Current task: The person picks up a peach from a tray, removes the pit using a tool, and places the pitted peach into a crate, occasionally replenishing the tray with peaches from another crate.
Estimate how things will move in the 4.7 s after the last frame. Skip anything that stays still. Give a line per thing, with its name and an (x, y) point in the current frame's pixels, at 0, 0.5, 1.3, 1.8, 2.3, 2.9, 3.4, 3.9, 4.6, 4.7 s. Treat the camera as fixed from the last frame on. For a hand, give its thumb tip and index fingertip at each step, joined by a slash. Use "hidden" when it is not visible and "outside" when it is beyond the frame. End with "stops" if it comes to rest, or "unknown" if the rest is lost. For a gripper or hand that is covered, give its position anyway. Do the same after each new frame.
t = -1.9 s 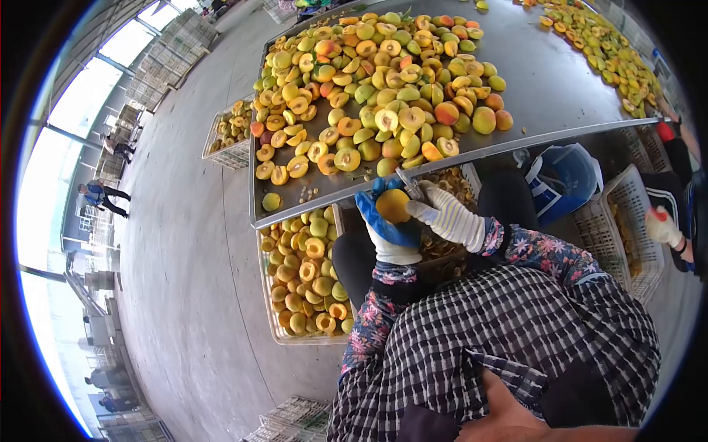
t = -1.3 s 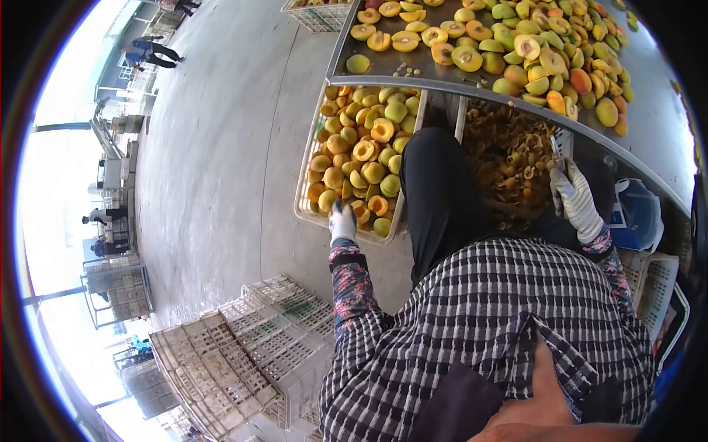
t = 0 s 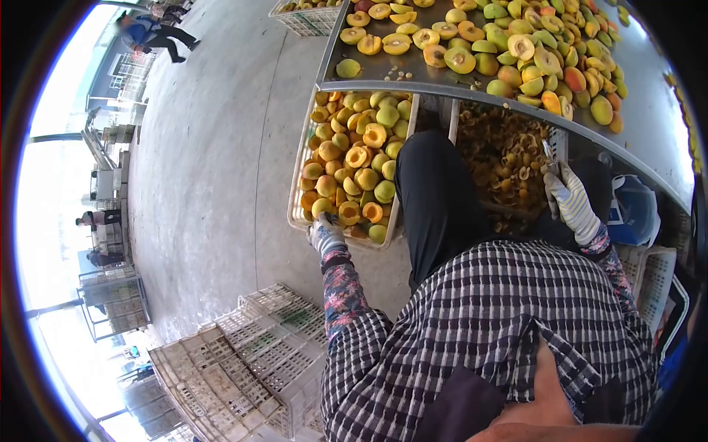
metal pitting tool: (550, 155) (547, 154) (547, 161) (538, 129) (528, 146) (532, 148) (523, 153) (523, 148) (545, 161) (540, 163)
yellow-green peach half: (459, 60) (459, 60) (468, 68) (507, 108) (515, 128) (513, 131) (514, 133) (517, 135) (339, 194) hidden
left hand: (332, 219)/(325, 218) (335, 219)/(330, 216) (479, 79)/(459, 56) (487, 83)/(509, 83) (501, 90)/(523, 99) (504, 105)/(517, 108) (513, 104)/(523, 111) (509, 93)/(526, 112) (342, 187)/(338, 171) (346, 208)/(334, 193)
right hand: (548, 174)/(543, 171) (547, 174)/(545, 177) (545, 183)/(543, 174) (538, 157)/(542, 144) (532, 170)/(537, 163) (534, 164)/(523, 164) (520, 170)/(512, 163) (537, 157)/(527, 178) (547, 176)/(545, 185) (543, 178)/(541, 186)

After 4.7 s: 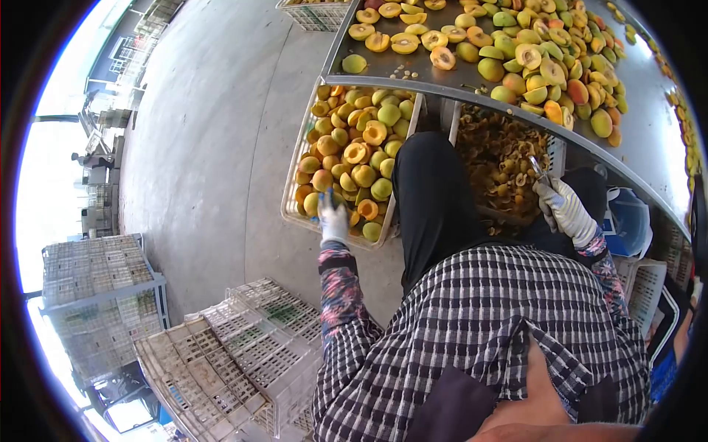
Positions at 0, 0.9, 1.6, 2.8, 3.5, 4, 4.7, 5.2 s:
metal pitting tool: (538, 169) (539, 177) (534, 171) (532, 141) (519, 148) (508, 151) (505, 153) (533, 157)
orange peach half: (442, 59) (451, 62) (398, 60) stops
small green peach half: (491, 52) (491, 52) (486, 43) (514, 127) (509, 139) (497, 136) (494, 141) (412, 145)
left hand: (342, 203)/(331, 187) (456, 58)/(442, 50) (499, 64)/(489, 35) (503, 91)/(521, 96) (495, 105)/(510, 118) (472, 98)/(506, 116) (477, 95)/(507, 122) (391, 120)/(413, 123)
right hand: (540, 183)/(537, 191) (540, 198)/(536, 191) (534, 194)/(534, 191) (533, 168)/(541, 151) (519, 176)/(518, 151) (510, 175)/(507, 152) (515, 168)/(503, 188) (541, 170)/(533, 184)

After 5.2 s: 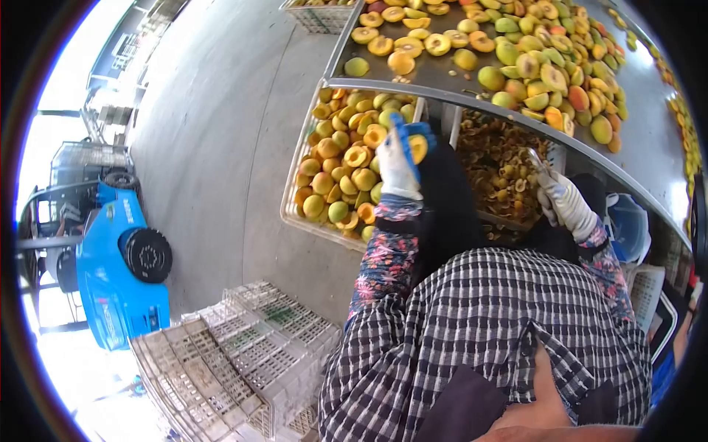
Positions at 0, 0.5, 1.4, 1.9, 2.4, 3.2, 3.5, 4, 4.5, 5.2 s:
metal pitting tool: (537, 160) (538, 171) (542, 177) (524, 141) (522, 147) (525, 166) (518, 156) (519, 162) (511, 158) (513, 165)
small green peach half: (415, 148) (348, 207) hidden hidden hidden hidden hidden hidden hidden hidden
large green-skinned peach half: (490, 78) (490, 78) (486, 67) (511, 126) (519, 134) (517, 142) (517, 137) (517, 149) (514, 145) (514, 151)
left hand: (395, 122)/(416, 126) (368, 212)/(354, 196) (491, 70)/(487, 56) (488, 91)/(515, 99) (502, 103)/(521, 110) (500, 108)/(523, 123) (495, 102)/(525, 118) (509, 102)/(524, 136) (495, 97)/(518, 125) (494, 101)/(520, 127)
right hand: (545, 173)/(536, 187) (540, 186)/(538, 194) (541, 198)/(538, 200) (526, 163)/(532, 153) (527, 163)/(527, 162) (519, 180)/(513, 161) (519, 175)/(520, 165) (523, 178)/(509, 185) (513, 181)/(502, 177) (516, 181)/(505, 180)

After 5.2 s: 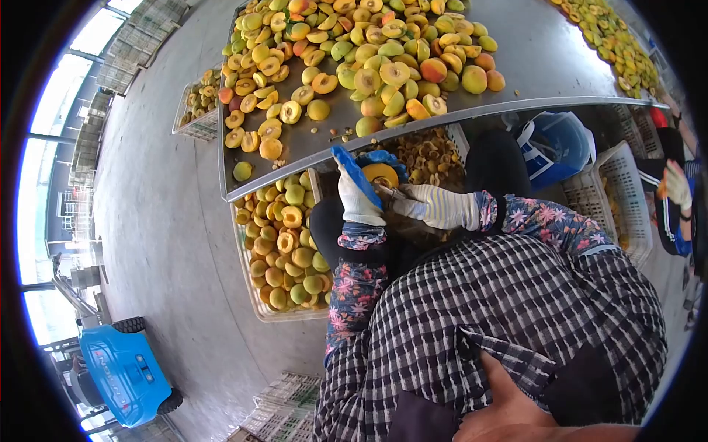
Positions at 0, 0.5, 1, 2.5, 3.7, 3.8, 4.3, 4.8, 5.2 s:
metal pitting tool: (385, 191) (395, 170) (416, 175) (423, 171) (379, 163) (380, 165) (383, 166) (387, 186) (375, 174)
large green-skinned peach half: (379, 178) (360, 177) (295, 273) hidden hidden hidden hidden hidden hidden
pale yellow peach half: hidden hidden hidden (355, 82) (362, 157) (362, 157) (366, 158) (375, 174) (368, 166)
left hand: (335, 149)/(375, 150) (310, 159)/(348, 155) (308, 275)/(294, 264) (361, 80)/(350, 73) (329, 143)/(355, 135) (330, 143)/(355, 136) (324, 148)/(359, 135) (343, 134)/(381, 154) (326, 136)/(372, 147)
right hand: (393, 205)/(388, 207) (413, 175)/(412, 197) (420, 184)/(423, 194) (426, 187)/(425, 186) (386, 175)/(383, 170) (387, 175)/(384, 175) (390, 176)/(381, 178) (390, 199)/(383, 195) (388, 177)/(391, 204)

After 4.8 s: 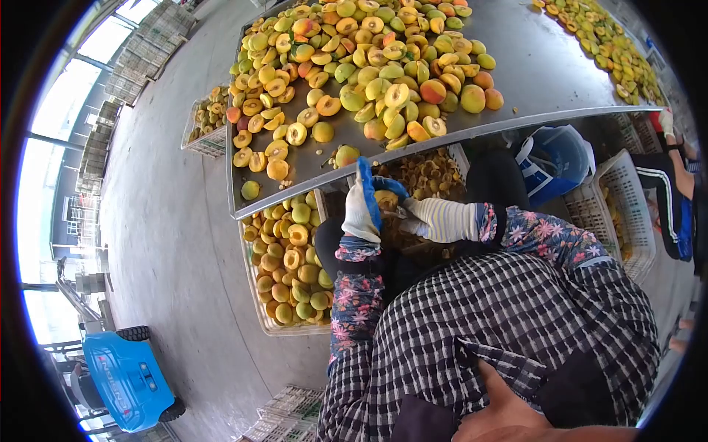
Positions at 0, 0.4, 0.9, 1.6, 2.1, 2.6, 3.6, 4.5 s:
metal pitting tool: (398, 211) (388, 201) (397, 199) (424, 196) (424, 203) (389, 179) (391, 197) (408, 193)
pale yellow peach half: (386, 200) (380, 194) (375, 196) (267, 249) hidden hidden hidden hidden
golden peach half: (322, 131) (322, 131) (322, 131) (322, 131) (321, 127) (354, 179) (375, 189) (391, 180)
left hand: (356, 162)/(392, 180) (341, 165)/(384, 176) (346, 168)/(370, 173) (274, 241)/(265, 239) (335, 136)/(323, 123) (317, 168)/(344, 150) (343, 171)/(372, 167) (366, 153)/(388, 158)
right hand: (401, 224)/(394, 220) (400, 205)/(402, 229) (412, 199)/(413, 222) (432, 206)/(435, 216) (432, 217)/(429, 216) (398, 201)/(404, 188) (397, 216)/(397, 216) (421, 185)/(417, 213)

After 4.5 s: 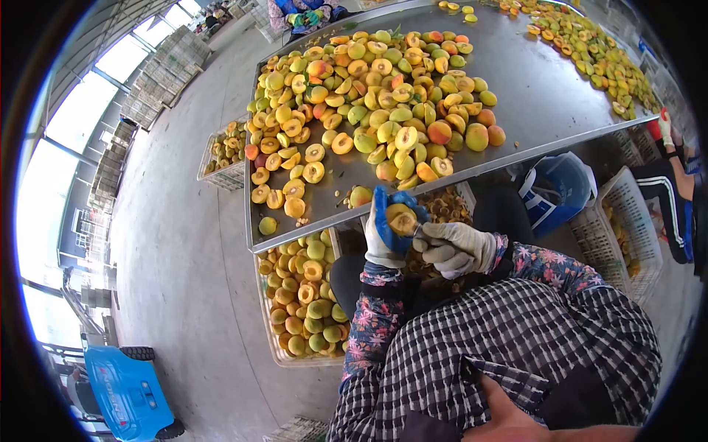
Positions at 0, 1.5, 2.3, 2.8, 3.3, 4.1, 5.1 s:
metal pitting tool: (416, 231) (435, 239) (429, 244) (424, 252) (425, 250) (427, 253) (424, 270)
golden peach half: (400, 219) (284, 338) hidden hidden hidden hidden hidden
round yellow peach half: hidden hidden hidden (324, 370) hidden hidden (365, 359)
left hand: (377, 195)/(398, 199) (294, 331)/(281, 327) (320, 319)/(302, 318) (316, 265)/(295, 264) (320, 234)/(317, 224) (346, 354)/(337, 359) (363, 361)/(356, 365)
right hand: (428, 223)/(424, 249) (440, 249)/(441, 249) (436, 254)/(442, 255) (430, 264)/(435, 261) (430, 258)/(436, 258) (429, 263)/(436, 258) (417, 273)/(428, 270)

